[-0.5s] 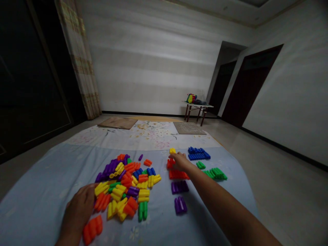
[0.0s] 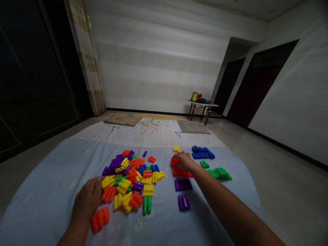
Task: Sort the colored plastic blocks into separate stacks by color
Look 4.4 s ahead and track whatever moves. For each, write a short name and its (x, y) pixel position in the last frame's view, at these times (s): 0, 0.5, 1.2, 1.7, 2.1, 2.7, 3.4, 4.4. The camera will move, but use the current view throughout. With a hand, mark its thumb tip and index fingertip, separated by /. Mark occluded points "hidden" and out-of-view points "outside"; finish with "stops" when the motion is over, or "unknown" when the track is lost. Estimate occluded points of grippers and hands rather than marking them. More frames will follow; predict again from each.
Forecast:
right hand: (176, 165)/(173, 159) (158, 184)/(154, 174) (165, 194)/(159, 188) (170, 189)/(165, 186) (170, 189)/(165, 186) (169, 191)/(164, 188) stops

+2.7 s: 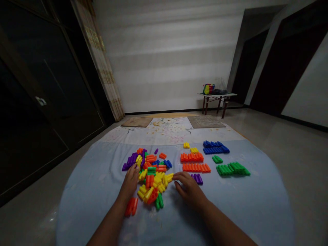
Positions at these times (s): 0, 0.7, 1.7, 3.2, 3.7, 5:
purple plastic block: hidden hidden (152, 173) (155, 179) (160, 177) (209, 183)
left hand: (135, 168)/(137, 164) (140, 163)/(140, 160) (146, 165)/(149, 167) (129, 170)/(133, 171) stops
right hand: (177, 184)/(172, 181) (177, 184)/(171, 181) (177, 185)/(172, 182) (163, 183)/(157, 179) (156, 182)/(160, 175) (213, 191)/(203, 178)

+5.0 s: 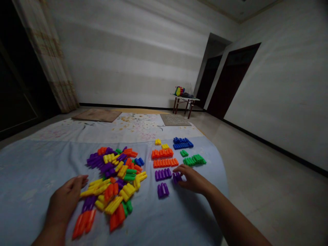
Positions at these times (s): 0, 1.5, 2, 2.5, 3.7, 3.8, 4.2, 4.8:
purple plastic block: (177, 177) (172, 188) stops
yellow plastic block: (130, 190) (130, 190) (136, 198) (142, 209) (162, 142) (161, 142) stops
right hand: (180, 183)/(173, 173) (133, 200)/(120, 193) (135, 216)/(130, 192) (141, 224)/(134, 203) (160, 141)/(161, 140) (160, 141)/(161, 140) (159, 141)/(156, 138) (124, 172)/(116, 166)

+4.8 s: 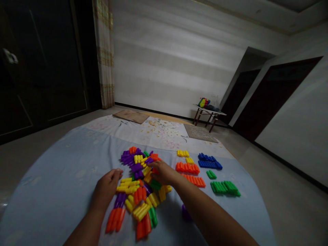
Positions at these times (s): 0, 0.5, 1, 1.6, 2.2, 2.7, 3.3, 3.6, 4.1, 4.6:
yellow plastic block: (149, 177) (149, 177) (152, 182) (151, 184) (184, 154) (184, 159) stops
orange plastic block: (162, 178) (162, 179) (160, 175) (160, 177) (161, 178) (161, 178) (161, 178) (161, 178) (161, 177) (154, 180)
yellow plastic block: hidden hidden hidden hidden (152, 180) (152, 180) (152, 180) (152, 180) (152, 180) (144, 177)
left hand: (120, 171)/(123, 173) (120, 171)/(123, 174) (120, 171)/(123, 173) (120, 171)/(123, 173) (120, 171)/(122, 173) (120, 171)/(122, 173) (120, 170)/(123, 173) (121, 170)/(123, 173) (122, 171)/(124, 172) (142, 181)/(141, 176)
right hand: (153, 176)/(147, 167) (160, 183)/(154, 180) (161, 184)/(159, 188) (154, 197)/(146, 184) (186, 159)/(181, 151) (188, 159)/(181, 153) (189, 162)/(182, 160) (169, 166)/(164, 162) (155, 186)/(153, 175) (146, 185)/(145, 178)

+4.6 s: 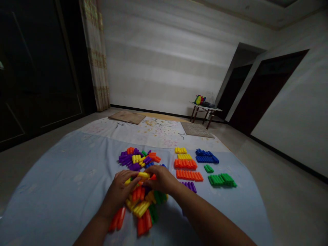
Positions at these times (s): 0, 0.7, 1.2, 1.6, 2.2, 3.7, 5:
yellow plastic block: (143, 176) (146, 176) (146, 171) (146, 171) (163, 179) (171, 158) (171, 158)
left hand: (140, 180)/(140, 176) (134, 174)/(135, 170) (120, 171)/(122, 169) (120, 171)/(121, 171) (120, 171)/(122, 171) (119, 173)/(121, 170) (112, 177)/(114, 173)
right hand: (145, 184)/(143, 176) (154, 176)/(150, 171) (149, 174)/(144, 167) (151, 172)/(148, 167) (165, 179)/(168, 179) (170, 156)/(170, 154) (171, 159)/(171, 156)

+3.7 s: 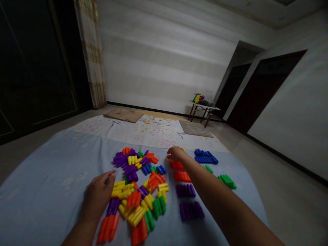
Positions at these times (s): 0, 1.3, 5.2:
left hand: (113, 176)/(115, 173) (105, 181)/(108, 175) (104, 184)/(109, 176)
right hand: (168, 156)/(168, 154) (169, 159)/(169, 156) (187, 152)/(184, 149)

